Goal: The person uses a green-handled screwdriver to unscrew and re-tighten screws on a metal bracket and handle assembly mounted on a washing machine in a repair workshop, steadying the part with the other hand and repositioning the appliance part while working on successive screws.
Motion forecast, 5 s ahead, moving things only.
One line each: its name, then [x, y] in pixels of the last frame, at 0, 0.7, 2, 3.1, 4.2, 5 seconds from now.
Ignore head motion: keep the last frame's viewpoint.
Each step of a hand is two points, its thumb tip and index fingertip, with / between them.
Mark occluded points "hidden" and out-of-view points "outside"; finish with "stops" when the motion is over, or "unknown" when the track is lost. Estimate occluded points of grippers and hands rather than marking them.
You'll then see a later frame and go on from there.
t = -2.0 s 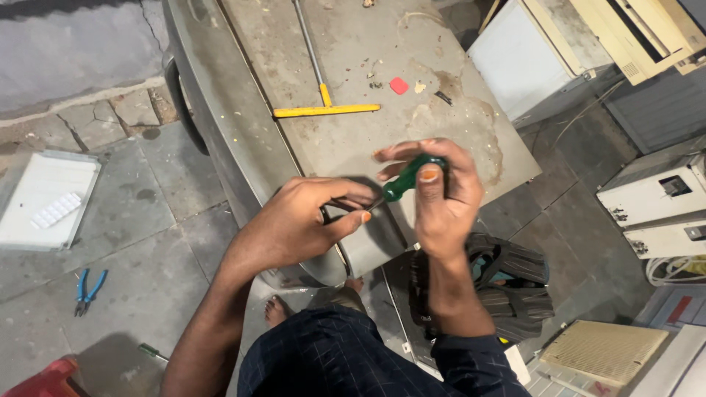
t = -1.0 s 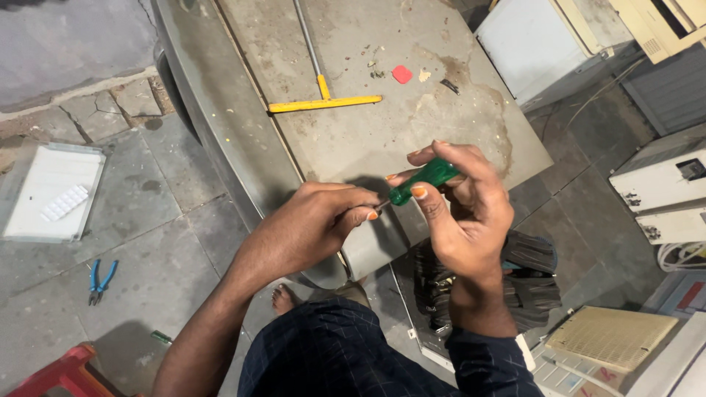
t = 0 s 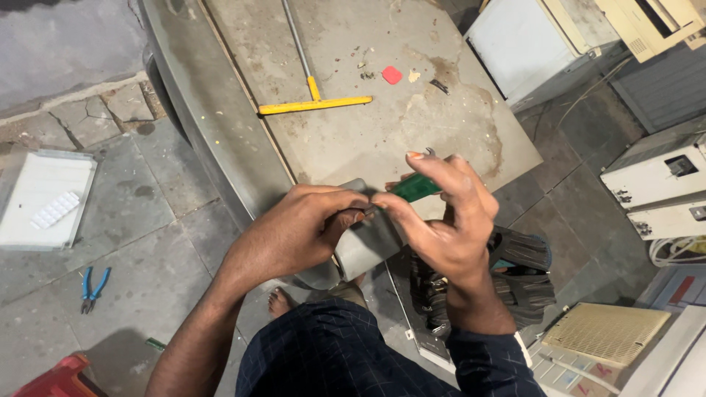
green-handled screwdriver: [399, 193] [371, 195] [376, 182] [345, 191] [374, 194] [375, 206]
left hand: [362, 220]/[373, 208] [343, 223]/[352, 220] [355, 219]/[357, 212] [342, 235]/[362, 223] [356, 227]/[344, 227] [361, 224]/[357, 221]
right hand: [384, 198]/[413, 152] [373, 200]/[375, 164] [386, 178]/[388, 135] [333, 204]/[337, 171] [358, 205]/[395, 174] [377, 201]/[421, 176]

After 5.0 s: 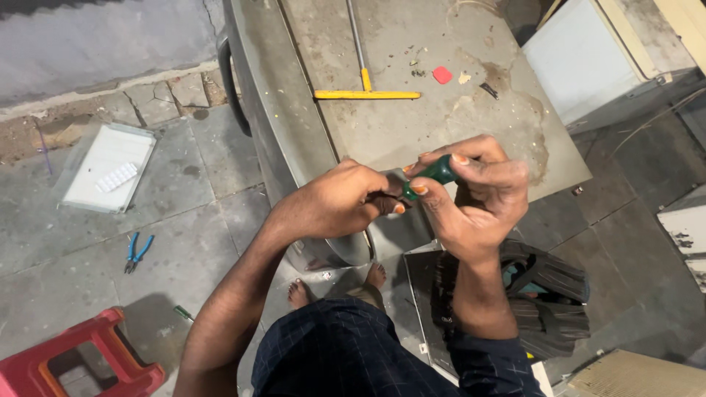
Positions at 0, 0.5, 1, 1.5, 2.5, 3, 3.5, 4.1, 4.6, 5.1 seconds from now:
green-handled screwdriver: [414, 189] [414, 188] [418, 188] [423, 184] [422, 187] [417, 209] [453, 224] [506, 242] [508, 258] [488, 240]
left hand: [395, 212]/[391, 208] [390, 208]/[402, 198] [390, 209]/[402, 198] [398, 210]/[405, 197] [399, 213]/[409, 198] [377, 160]/[392, 143] [383, 184]/[399, 168] [374, 266]/[407, 174] [388, 267]/[398, 179] [396, 271]/[397, 176]
right hand: [416, 185]/[463, 163] [419, 186]/[453, 161] [428, 188]/[463, 162] [434, 182]/[473, 160] [436, 189]/[475, 164] [419, 210]/[455, 189] [488, 239]/[540, 231] [554, 248]/[593, 238] [584, 257]/[552, 226] [571, 246]/[533, 240]

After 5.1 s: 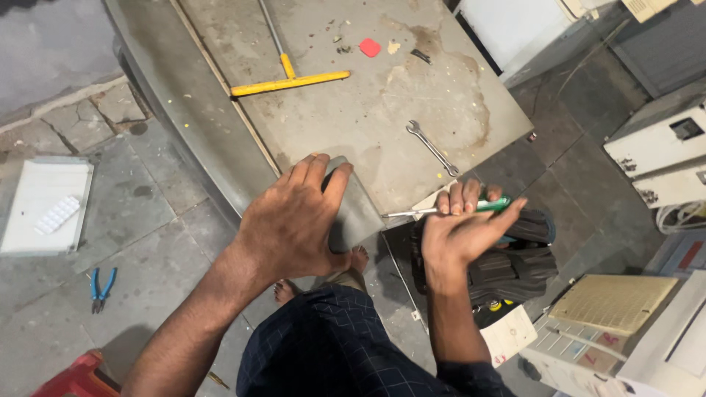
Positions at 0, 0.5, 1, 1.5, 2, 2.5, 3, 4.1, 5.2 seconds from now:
green-handled screwdriver: [447, 210] [419, 228] [374, 276] [372, 264] [354, 258] [357, 245] [389, 268] [362, 260] [430, 143]
grey hinge cover: [353, 207] [353, 210] [352, 209] [349, 212] [353, 220] [361, 219] [345, 210] [358, 206] [373, 156]
left hand: [358, 262]/[341, 165] [363, 263]/[338, 162] [360, 269]/[339, 162] [358, 230]/[337, 152] [344, 204]/[348, 178] [344, 199]/[352, 180] [313, 167]/[328, 135] [333, 194]/[332, 161] [360, 149]/[357, 92]
right hand: [523, 200]/[487, 201] [461, 223]/[440, 220] [379, 275]/[393, 257] [364, 271]/[367, 261] [347, 266]/[349, 273] [348, 254]/[350, 261] [370, 262]/[373, 280] [346, 248]/[392, 201] [413, 137]/[411, 170]

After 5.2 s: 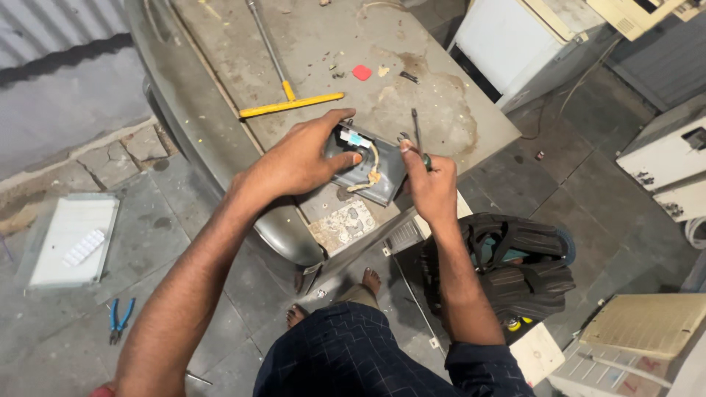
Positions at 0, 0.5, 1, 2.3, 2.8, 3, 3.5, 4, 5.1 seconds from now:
green-handled screwdriver: [422, 152] [418, 149] [430, 161] [457, 190] [434, 199] [407, 214] [395, 233] [387, 240] hidden
grey hinge cover: [367, 164] [364, 164] [369, 166] [361, 172] [356, 206] [350, 206] [344, 213] [340, 213] [334, 175]
small silver screw: [349, 120] [347, 124] [344, 126] [352, 141] stops
left hand: [356, 159]/[351, 109] [352, 162]/[356, 120] [350, 164]/[347, 123] [332, 180]/[343, 150] [319, 216]/[344, 189] [307, 211]/[335, 188] [309, 204]/[334, 181] [317, 198]/[330, 169] [296, 172]/[321, 156]
right hand: [406, 148]/[407, 179] [402, 148]/[404, 180] [416, 159]/[408, 180] [465, 202]/[472, 193] [432, 214]/[431, 192] [395, 228]/[407, 202] [382, 245]/[391, 214] [375, 250]/[386, 222] unknown

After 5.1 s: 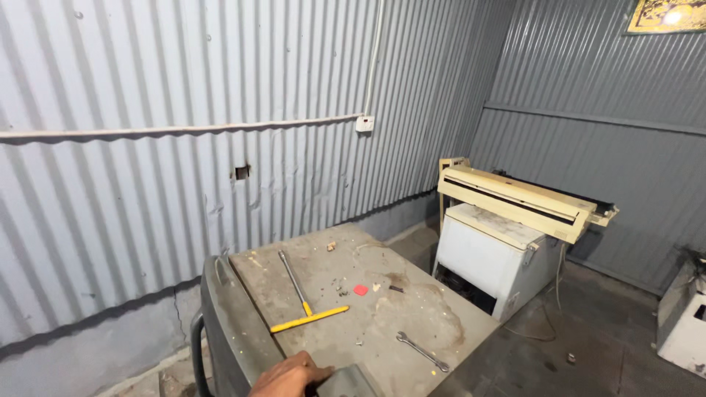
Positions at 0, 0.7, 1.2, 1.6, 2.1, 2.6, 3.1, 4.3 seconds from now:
green-handled screwdriver: hidden outside outside outside outside outside outside [398, 378]
grey hinge cover: [346, 386] [349, 396] outside outside outside outside stops
left hand: [310, 388]/[333, 368] outside/[327, 368] [326, 396]/[328, 371] [323, 390]/[326, 371] outside/[339, 369] outside/[349, 366] outside/[347, 370] outside/[346, 357]

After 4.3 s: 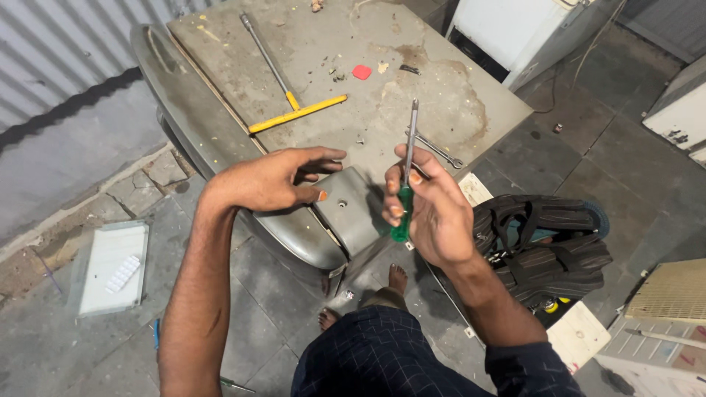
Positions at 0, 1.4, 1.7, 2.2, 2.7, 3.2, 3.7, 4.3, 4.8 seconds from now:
green-handled screwdriver: [406, 182] [516, 189] [394, 160] [410, 231] [482, 302] [445, 287] [429, 279] [415, 240] [429, 259]
left hand: [321, 198]/[345, 155] [327, 229]/[353, 178] [328, 228]/[348, 181] [330, 231]/[348, 183] [329, 229]/[350, 183] [332, 232]/[352, 185] [333, 227]/[351, 180] [337, 225]/[354, 179] [331, 226]/[349, 181]
right hand: [422, 179]/[400, 161] [562, 160]/[513, 223] [385, 148]/[393, 197] [450, 217]/[436, 259] [441, 256]/[473, 260] [440, 282]/[443, 304] [433, 257]/[449, 291] [393, 224]/[396, 244] [416, 252]/[405, 255]

